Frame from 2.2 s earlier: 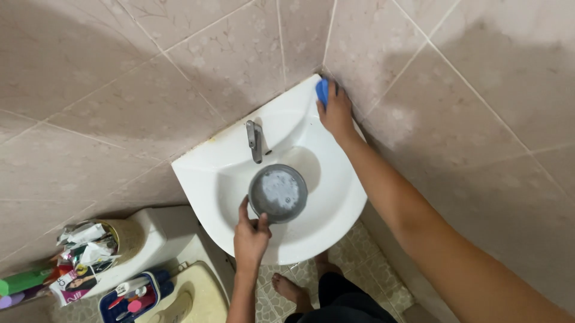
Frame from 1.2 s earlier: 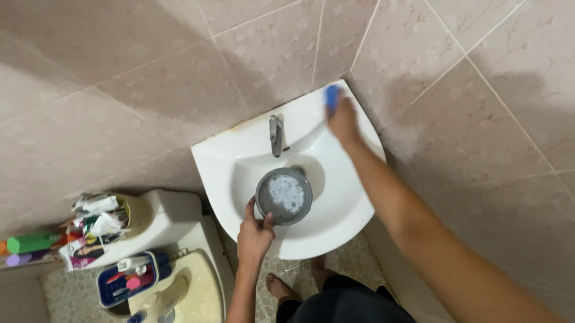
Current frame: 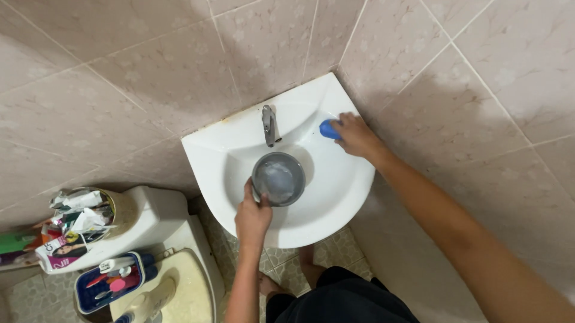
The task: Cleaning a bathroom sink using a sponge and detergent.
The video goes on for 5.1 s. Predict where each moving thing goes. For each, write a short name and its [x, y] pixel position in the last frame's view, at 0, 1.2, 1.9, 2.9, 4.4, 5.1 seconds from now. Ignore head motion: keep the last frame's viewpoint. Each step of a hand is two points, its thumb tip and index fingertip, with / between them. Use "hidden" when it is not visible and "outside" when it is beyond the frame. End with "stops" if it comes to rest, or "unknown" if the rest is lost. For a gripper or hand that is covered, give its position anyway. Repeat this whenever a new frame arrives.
gray plastic water dipper: [279, 179] [228, 185] [200, 202] [182, 210] [183, 220] [199, 209]
blue scrub brush: [332, 130] hidden [253, 173] [256, 183] [255, 161] [285, 198]
left hand: [264, 194]/[249, 177] [212, 210]/[190, 195] [189, 230]/[166, 214] [171, 241]/[147, 227] [174, 250]/[150, 238] [186, 237]/[164, 221]
right hand: [337, 142]/[331, 123] [245, 201]/[252, 176] [248, 176]/[262, 161] [256, 192]/[264, 169] [272, 152]/[253, 163] [285, 209]/[280, 184]

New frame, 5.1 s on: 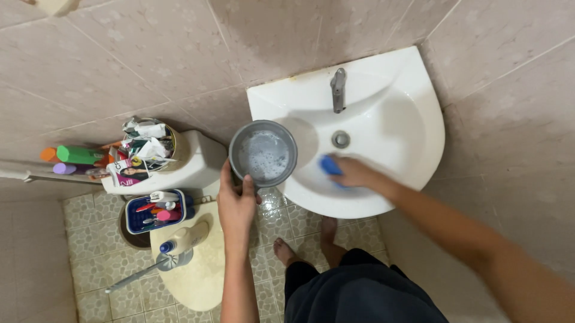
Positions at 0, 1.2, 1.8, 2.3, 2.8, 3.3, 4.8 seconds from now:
gray plastic water dipper: [263, 153] [229, 171] [226, 167] [211, 177] [237, 180] [320, 156] [301, 140]
blue scrub brush: [332, 168] [308, 132] [260, 134] [269, 144] [348, 193] [324, 147] [347, 165]
left hand: [248, 178]/[229, 159] [217, 196]/[196, 181] [217, 193]/[196, 181] [204, 205]/[180, 192] [226, 208]/[202, 193] [303, 172]/[288, 145] [286, 161]/[268, 141]
right hand: [330, 179]/[329, 153] [306, 145]/[319, 124] [261, 146]/[263, 120] [271, 154]/[274, 130] [347, 202]/[350, 178] [335, 166]/[328, 134] [350, 176]/[346, 152]

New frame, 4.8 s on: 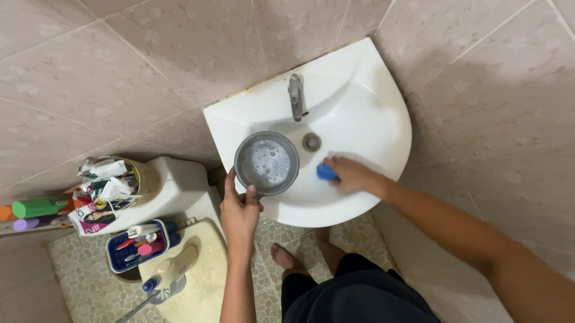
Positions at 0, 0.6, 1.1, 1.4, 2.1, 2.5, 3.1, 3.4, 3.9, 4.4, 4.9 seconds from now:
gray plastic water dipper: [267, 163] [242, 171] [241, 169] [252, 167] [250, 179] [239, 188] [219, 199] [218, 207] [216, 204] [231, 201] [219, 230]
blue scrub brush: [327, 172] [299, 174] [334, 161] [334, 108] [339, 107] [300, 136] [275, 142] [259, 140] [340, 148] [290, 176] [353, 204]
left hand: [253, 189]/[231, 170] [231, 198]/[208, 178] [229, 197]/[207, 176] [239, 194]/[216, 175] [239, 206]/[216, 186] [228, 219]/[204, 199] [207, 232]/[182, 214] [207, 236]/[182, 218] [206, 237]/[181, 218] [218, 233]/[193, 214] [210, 264]/[186, 243]
right hand: [332, 184]/[325, 159] [303, 177]/[307, 149] [341, 173]/[330, 153] [341, 117]/[332, 117] [347, 116]/[336, 110] [299, 142]/[305, 129] [266, 154]/[278, 143] [251, 136]/[268, 138] [338, 157]/[346, 139] [292, 182]/[296, 157] [348, 212]/[359, 197]

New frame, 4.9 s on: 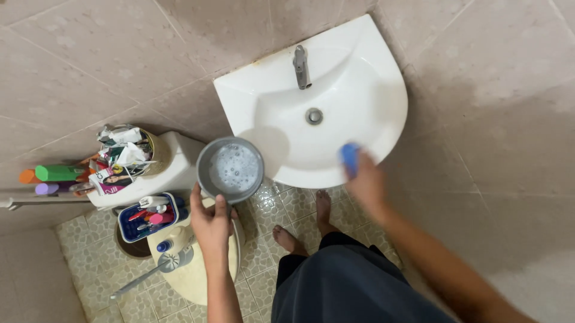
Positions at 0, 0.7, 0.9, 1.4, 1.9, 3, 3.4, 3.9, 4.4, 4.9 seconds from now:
gray plastic water dipper: [230, 170] [227, 187] [241, 181] [261, 168] [261, 146] [235, 123] [221, 126] [215, 141] [192, 165] [202, 168]
blue scrub brush: [349, 159] [362, 150] [334, 147] [308, 141] [282, 136] [344, 32] [333, 77] [291, 116] [299, 116] [277, 144]
left hand: [222, 196]/[201, 181] [214, 216]/[190, 199] [228, 208]/[204, 181] [245, 192]/[229, 158] [246, 165]/[231, 140] [222, 149]/[199, 131] [211, 152]/[188, 136] [202, 167]/[180, 153] [185, 194]/[162, 179] [192, 197]/[166, 184]
right hand: [344, 165]/[355, 153] [355, 153]/[375, 140] [327, 152]/[335, 134] [254, 179]/[256, 151] [282, 134]/[283, 125] [342, 42]/[353, 23] [328, 76]/[352, 68] [281, 117]/[310, 113] [289, 111]/[309, 117] [275, 158]/[282, 139]

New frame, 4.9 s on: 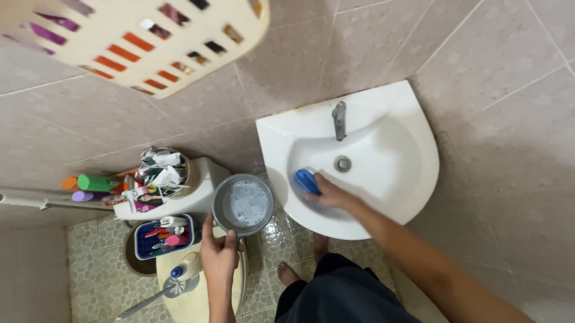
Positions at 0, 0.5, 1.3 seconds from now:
gray plastic water dipper: [243, 205] [256, 200] [257, 200]
blue scrub brush: [307, 183] [351, 158] [355, 169]
left hand: [232, 234]/[208, 216] [245, 227]/[223, 207] [246, 227]/[225, 207]
right hand: [305, 197]/[313, 178] [348, 165]/[363, 153] [355, 182]/[366, 162]

